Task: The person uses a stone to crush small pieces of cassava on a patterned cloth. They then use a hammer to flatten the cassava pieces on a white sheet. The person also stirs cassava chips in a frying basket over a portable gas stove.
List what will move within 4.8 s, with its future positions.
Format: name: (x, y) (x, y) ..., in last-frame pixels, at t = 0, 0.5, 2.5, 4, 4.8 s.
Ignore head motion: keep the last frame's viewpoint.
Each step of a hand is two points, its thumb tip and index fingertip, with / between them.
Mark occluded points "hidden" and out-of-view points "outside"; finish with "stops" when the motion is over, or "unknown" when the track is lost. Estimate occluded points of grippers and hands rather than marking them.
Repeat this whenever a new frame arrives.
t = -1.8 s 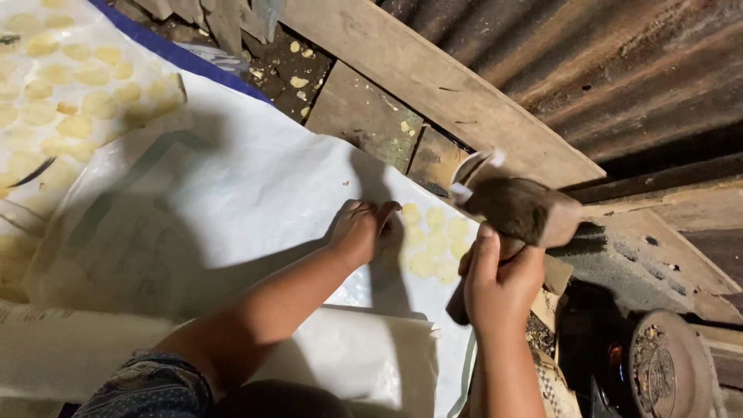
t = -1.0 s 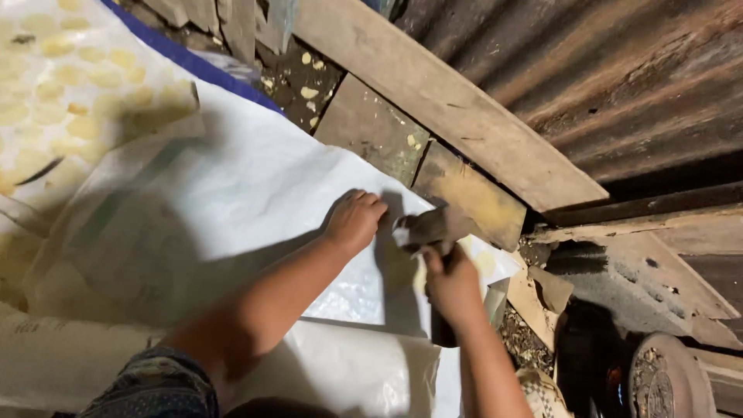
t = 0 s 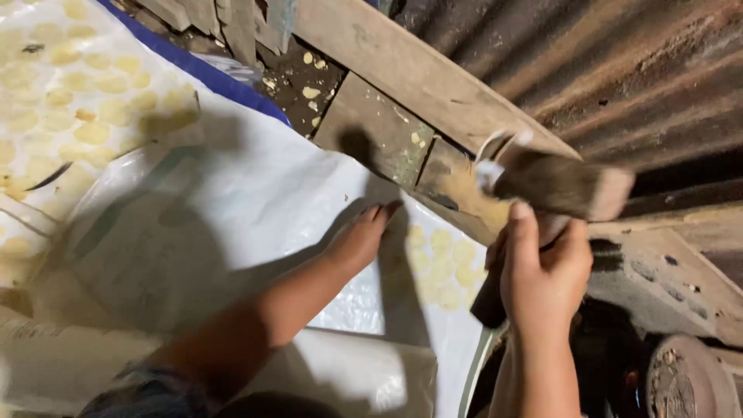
hammer with a brown handle: (543, 209) (416, 221) outside stops
left hand: (381, 238)/(389, 213) (359, 244)/(360, 221) unknown
right hand: (508, 212)/(519, 235) (409, 237)/(425, 236) outside outside outside

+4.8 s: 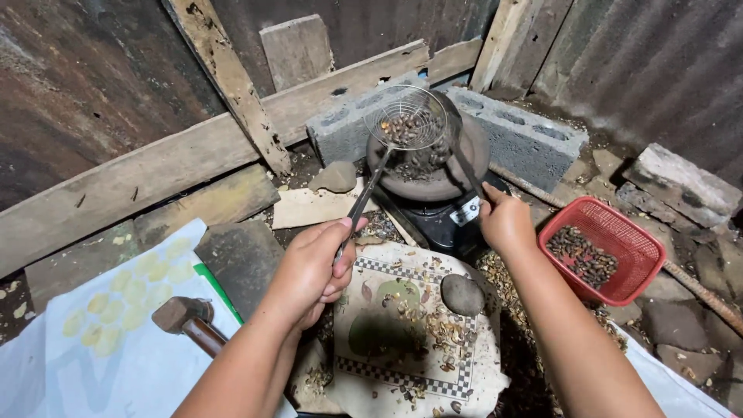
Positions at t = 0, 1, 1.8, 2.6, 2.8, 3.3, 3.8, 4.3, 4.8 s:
wire frying basket with a long handle: (391, 147) (397, 165) (427, 176) (403, 169) (403, 169) (428, 170) (444, 179) (483, 301) (409, 163)
perforated metal skimmer: (456, 149) (456, 160) (607, 243) (578, 238) stops
left hand: (344, 219)/(366, 221) (351, 227)/(369, 232) (376, 235)/(400, 243) (388, 345)/(385, 337) (450, 374)/(449, 381) (414, 347)/(405, 313) (409, 339)/(396, 304) (424, 332)/(385, 279) (412, 318)/(409, 308)
right hand: (483, 207)/(482, 190) (493, 212)/(483, 192) (583, 302)/(607, 296) (480, 318)/(488, 310) (486, 264)/(485, 255) (465, 233)/(464, 220) (507, 254)/(504, 237) (602, 394)/(571, 347) (466, 228)/(457, 227)

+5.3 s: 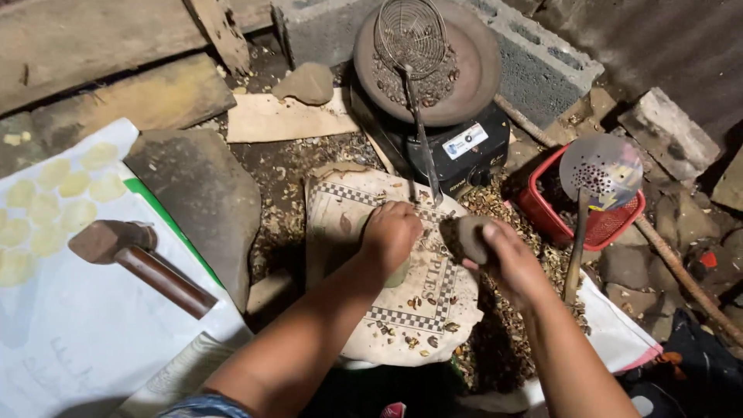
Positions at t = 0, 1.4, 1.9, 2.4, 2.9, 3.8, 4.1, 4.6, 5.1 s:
round gray pounding stone: (471, 238) (435, 226) (428, 245) (416, 252) (410, 240) (395, 242) (391, 241) (376, 243) (383, 242)
left hand: (416, 233)/(414, 235) (414, 259)/(415, 252) (392, 248)/(395, 240) (399, 255)/(399, 244) (384, 247)/(383, 241) (378, 250)/(378, 241) (384, 250)/(382, 242) (379, 252)/(376, 237) (374, 251)/(372, 241)
right hand: (478, 228)/(479, 217) (431, 238)/(441, 214) (430, 256)/(442, 233) (424, 266)/(428, 239) (415, 254)/(422, 234) (404, 254)/(411, 232) (405, 254)/(406, 228) (395, 250)/(399, 224) (395, 254)/(398, 228)

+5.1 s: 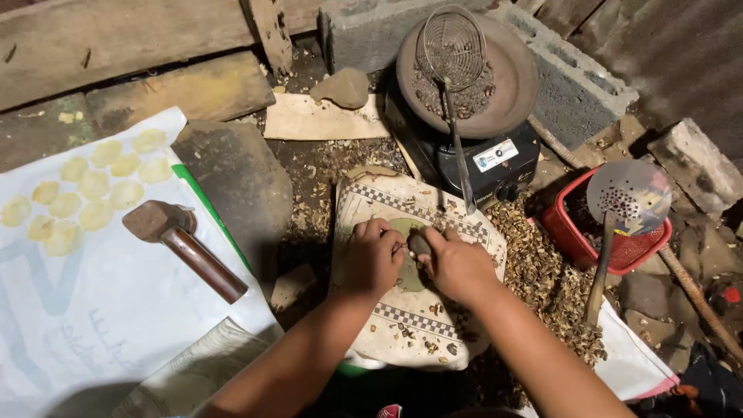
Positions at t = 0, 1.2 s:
left hand: (400, 253)/(399, 243) (399, 247)/(397, 228)

